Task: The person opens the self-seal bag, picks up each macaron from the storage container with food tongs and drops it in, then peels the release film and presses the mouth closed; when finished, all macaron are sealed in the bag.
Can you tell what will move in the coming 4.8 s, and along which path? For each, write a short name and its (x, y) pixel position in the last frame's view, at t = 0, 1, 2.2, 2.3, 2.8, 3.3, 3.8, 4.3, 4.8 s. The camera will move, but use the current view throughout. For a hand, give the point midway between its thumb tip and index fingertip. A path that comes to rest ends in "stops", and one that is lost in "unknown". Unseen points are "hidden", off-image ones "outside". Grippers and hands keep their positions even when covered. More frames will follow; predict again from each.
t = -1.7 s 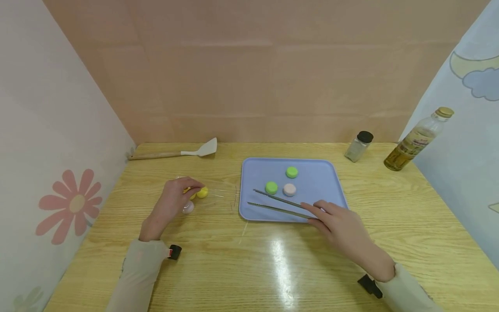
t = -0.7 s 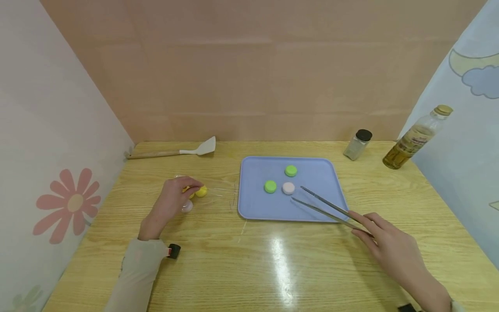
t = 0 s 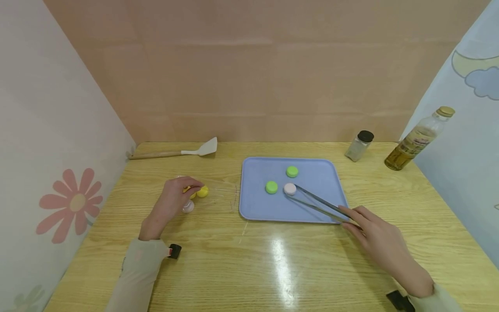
metal food tongs: (335, 213) (335, 212) (286, 207) (281, 207) (261, 203) (246, 203) (244, 204) (250, 204) (269, 206)
pink macaron: (290, 188) (290, 188) (236, 195) (231, 196) (213, 199) (202, 203) stops
right hand: (346, 221) (345, 219) (290, 212) (285, 211) (264, 208) (251, 208) (248, 208) (255, 208) (276, 211)

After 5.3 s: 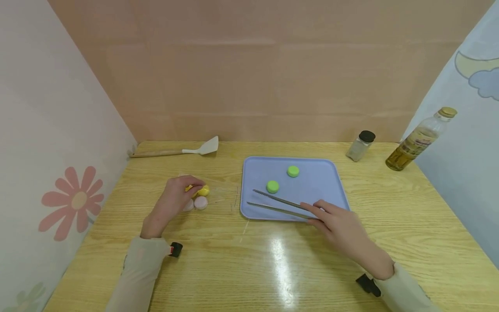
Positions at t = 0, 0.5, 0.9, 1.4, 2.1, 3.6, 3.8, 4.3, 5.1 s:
metal food tongs: (299, 211) (324, 216) (330, 214) (324, 211) (314, 206) (291, 208) (282, 206) (263, 198) (256, 196)
green macaron: (272, 186) (272, 186) (272, 186) (272, 186) (273, 186) (242, 193) (234, 195) (220, 191) (214, 189)
right hand: (308, 216) (335, 223) (343, 223) (335, 218) (321, 211) (295, 213) (286, 211) (266, 203) (260, 200)

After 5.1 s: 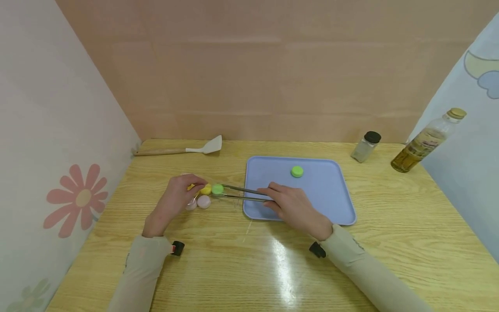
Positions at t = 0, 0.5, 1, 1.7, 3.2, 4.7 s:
metal food tongs: (260, 197) (268, 198) (295, 205) (337, 211) (338, 192) (288, 208)
green macaron: (297, 172) (297, 172) (297, 172) (297, 172) (297, 172) (238, 197)
right hand: (264, 201) (273, 204) (303, 211) (347, 218) (345, 199) (292, 214)

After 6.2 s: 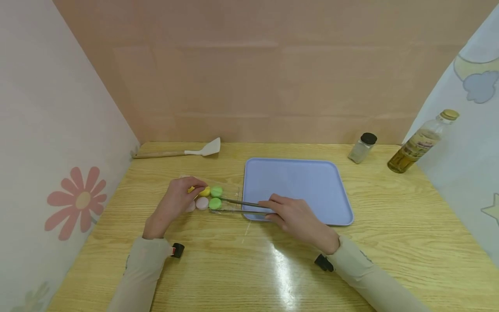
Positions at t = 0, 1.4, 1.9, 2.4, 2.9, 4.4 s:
metal food tongs: (260, 209) (327, 214) (362, 216) (395, 216) (407, 213) (401, 216)
right hand: (265, 214) (338, 222) (375, 227) (408, 224) (417, 221) (412, 228)

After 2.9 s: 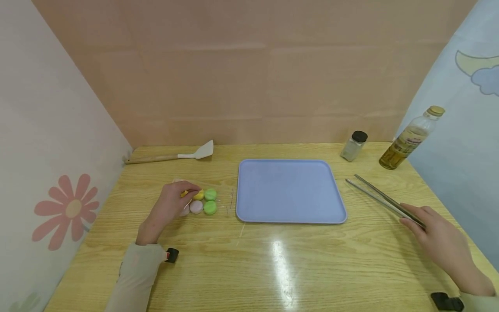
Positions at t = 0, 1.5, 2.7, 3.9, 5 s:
left hand: (200, 194) (200, 194) (202, 194) (214, 190) (227, 185)
right hand: (408, 216) (404, 224) (340, 219) (243, 242) (209, 224)

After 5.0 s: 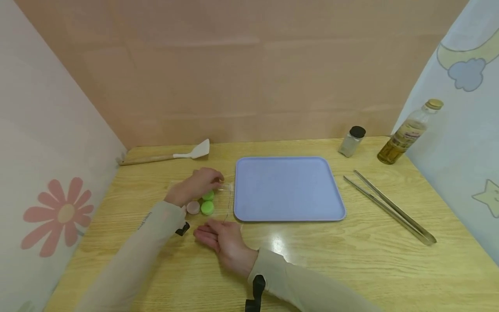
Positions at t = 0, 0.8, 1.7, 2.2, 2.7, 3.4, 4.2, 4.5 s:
clear self-seal bag with macarons: (204, 202) (201, 203) (227, 207) (253, 219) (268, 224) (271, 220) (266, 228) (262, 228)
pink macaron: (193, 207) (196, 212) (232, 220) (262, 235) (276, 244) (279, 245) hidden hidden
green macaron: (208, 195) (203, 194) (222, 205) (249, 229) (263, 239) (267, 239) (270, 244) (270, 244)
green macaron: (207, 207) (207, 207) (237, 209) (265, 223) (278, 232) (281, 230) (282, 230) hidden
left hand: (224, 185) (212, 180) (207, 183) (224, 203) (238, 213) (254, 209) (260, 213) (259, 212)
right hand: (207, 225) (211, 229) (257, 216) (288, 215) (301, 221) (305, 215) (274, 201) (255, 198)

